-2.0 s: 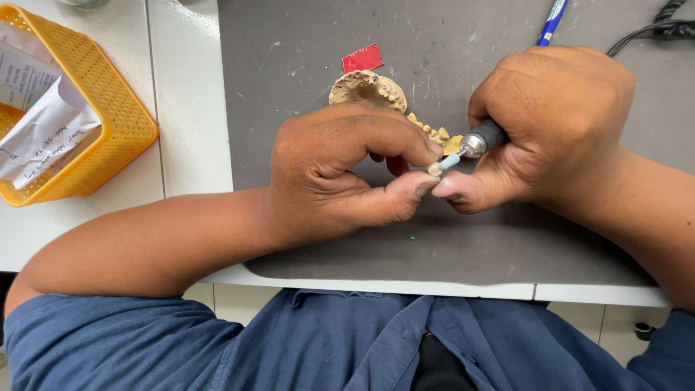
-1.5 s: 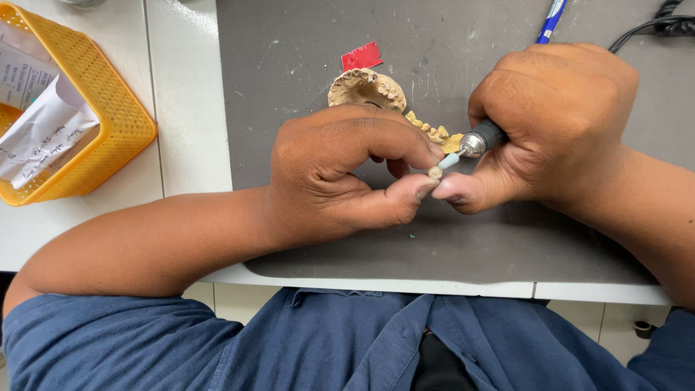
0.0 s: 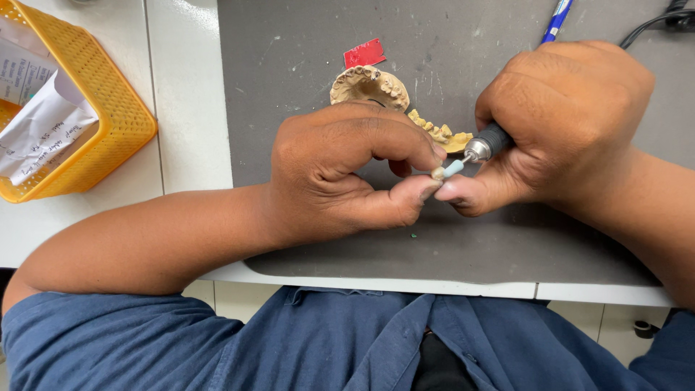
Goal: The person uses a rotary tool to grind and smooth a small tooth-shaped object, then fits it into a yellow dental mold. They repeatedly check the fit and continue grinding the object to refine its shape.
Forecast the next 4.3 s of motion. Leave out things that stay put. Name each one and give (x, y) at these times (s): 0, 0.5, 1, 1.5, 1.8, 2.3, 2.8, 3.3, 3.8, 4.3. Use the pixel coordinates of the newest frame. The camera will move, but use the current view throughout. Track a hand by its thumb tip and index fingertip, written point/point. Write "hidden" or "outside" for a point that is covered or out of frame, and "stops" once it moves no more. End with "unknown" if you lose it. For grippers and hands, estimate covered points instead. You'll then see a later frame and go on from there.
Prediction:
left hand: (428, 182)/(425, 161) (429, 185)/(424, 161) (430, 182)/(423, 161) (433, 187)/(427, 163) (434, 182)/(420, 164) (434, 179)/(416, 166) stops

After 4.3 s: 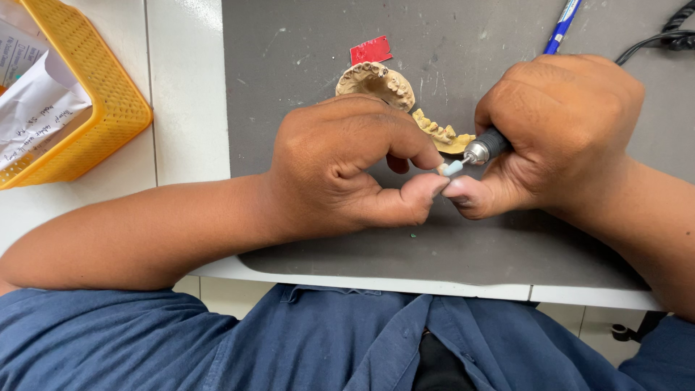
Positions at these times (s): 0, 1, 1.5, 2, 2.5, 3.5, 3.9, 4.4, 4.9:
black and silver rotary tool with blue tip: (486, 147) (484, 145) (483, 147) (486, 141) (524, 194) (537, 195) (534, 185) (497, 157) (492, 153)
small ivory tooth-shaped crown: (443, 169) (440, 170) (440, 169) (441, 167) (432, 154) (457, 163) (448, 152) (446, 176) (448, 177)
left hand: (440, 179)/(424, 165) (442, 179)/(425, 165) (440, 174)/(421, 163) (442, 172)/(424, 162) (426, 159)/(414, 144) (447, 175)/(441, 163) (440, 170)/(432, 166) (434, 196)/(422, 187) (436, 200)/(425, 191)
right hand: (431, 185)/(501, 129) (432, 184)/(503, 129) (430, 179)/(498, 126) (432, 178)/(503, 127) (444, 176)/(466, 131) (467, 160)/(475, 145) (456, 163)/(477, 134) (434, 198)/(507, 141) (436, 203)/(504, 137)

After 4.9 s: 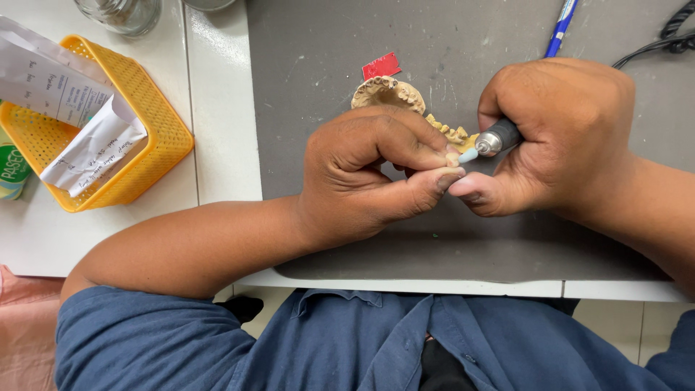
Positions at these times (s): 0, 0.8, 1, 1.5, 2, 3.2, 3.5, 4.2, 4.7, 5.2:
black and silver rotary tool with blue tip: (497, 138) (494, 135) (490, 138) (492, 137) (492, 139) (506, 162) stops
small ivory tooth-shaped crown: (453, 159) (449, 155) (445, 154) (445, 157) (447, 156) (466, 196) (467, 199) (473, 199) (473, 198) (474, 206)
left hand: (444, 180)/(433, 172) (442, 173)/(427, 164) (444, 168)/(428, 162) (446, 168)/(426, 161) (442, 171)/(423, 165) (460, 210)/(444, 209) (461, 211)/(448, 211) (457, 205)/(454, 212) (461, 202)/(461, 210) (461, 208)/(467, 219)
right hand: (446, 188)/(509, 124) (444, 183)/(505, 123) (443, 181)/(506, 124) (442, 183)/(506, 124) (442, 180)/(508, 124) (461, 217)/(518, 140) (459, 220)/(517, 142) (457, 225)/(520, 147) (457, 222)/(519, 144) (459, 228)/(516, 144)

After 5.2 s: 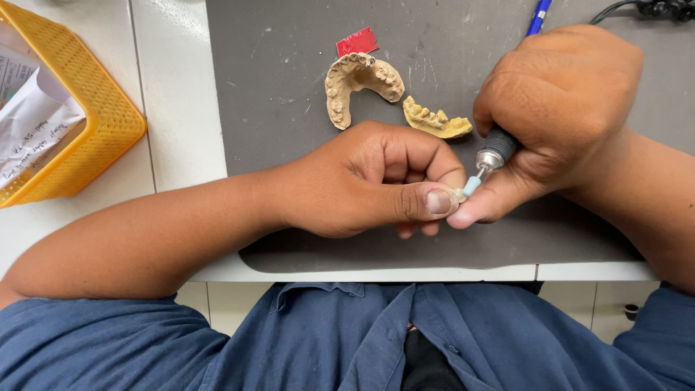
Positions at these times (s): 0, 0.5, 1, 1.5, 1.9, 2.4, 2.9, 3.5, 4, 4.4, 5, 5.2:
black and silver rotary tool with blue tip: (495, 151) (490, 158) (491, 162) (491, 164) (489, 159) (503, 146) (479, 146) (472, 144) (474, 147) (473, 142) (473, 141) (478, 132)
small ivory tooth-shaped crown: (459, 195) (457, 202) (457, 202) (456, 200) (456, 199) (457, 194) (435, 178) (429, 169) stops
left hand: (446, 199)/(451, 209) (446, 206)/(453, 220) (447, 205)/(452, 216) (445, 202)/(452, 213) (446, 204)/(446, 217) (441, 205)/(434, 204) (433, 202)/(412, 186) (436, 192)/(409, 178) (427, 190)/(404, 181) (434, 197)/(409, 182) (434, 194)/(408, 181) (425, 191)/(405, 176)
right hand: (442, 218)/(504, 126) (435, 222)/(497, 132) (437, 222)/(497, 135) (435, 221)/(497, 133) (434, 222)/(497, 131) (444, 203)/(507, 124) (424, 204)/(486, 126) (419, 197)/(485, 122) (420, 196)/(484, 124) (419, 197)/(487, 123) (418, 195)/(487, 121) (420, 197)/(492, 116)

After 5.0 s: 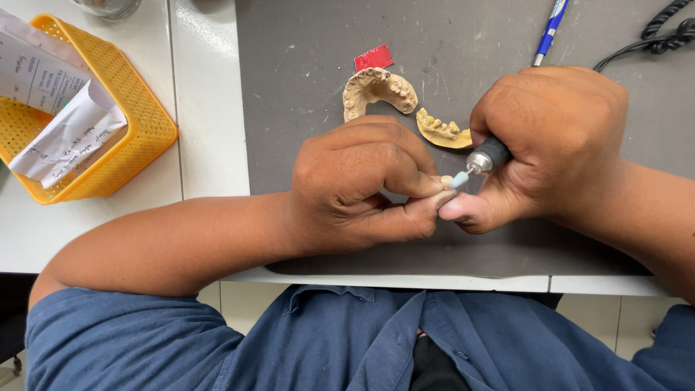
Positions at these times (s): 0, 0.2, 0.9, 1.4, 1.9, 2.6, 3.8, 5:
black and silver rotary tool with blue tip: (488, 156) (493, 148) (499, 160) (497, 155) (498, 156) (499, 151) (502, 147) (518, 150)
small ivory tooth-shaped crown: (446, 181) (447, 179) (459, 191) (456, 189) (457, 182) (457, 174) (459, 173) (461, 191)
left hand: (449, 206)/(424, 193) (440, 203)/(421, 188) (443, 201)/(436, 202) (443, 196)/(437, 195) (443, 194)/(438, 193) (440, 183)/(435, 185) (443, 182)/(437, 184) (442, 193)/(444, 202)
right hand: (434, 207)/(502, 138) (435, 209)/(507, 133) (436, 210)/(510, 137) (434, 207)/(512, 132) (437, 205)/(510, 134) (437, 193)/(516, 131) (440, 194)/(516, 129) (446, 195)/(524, 128)

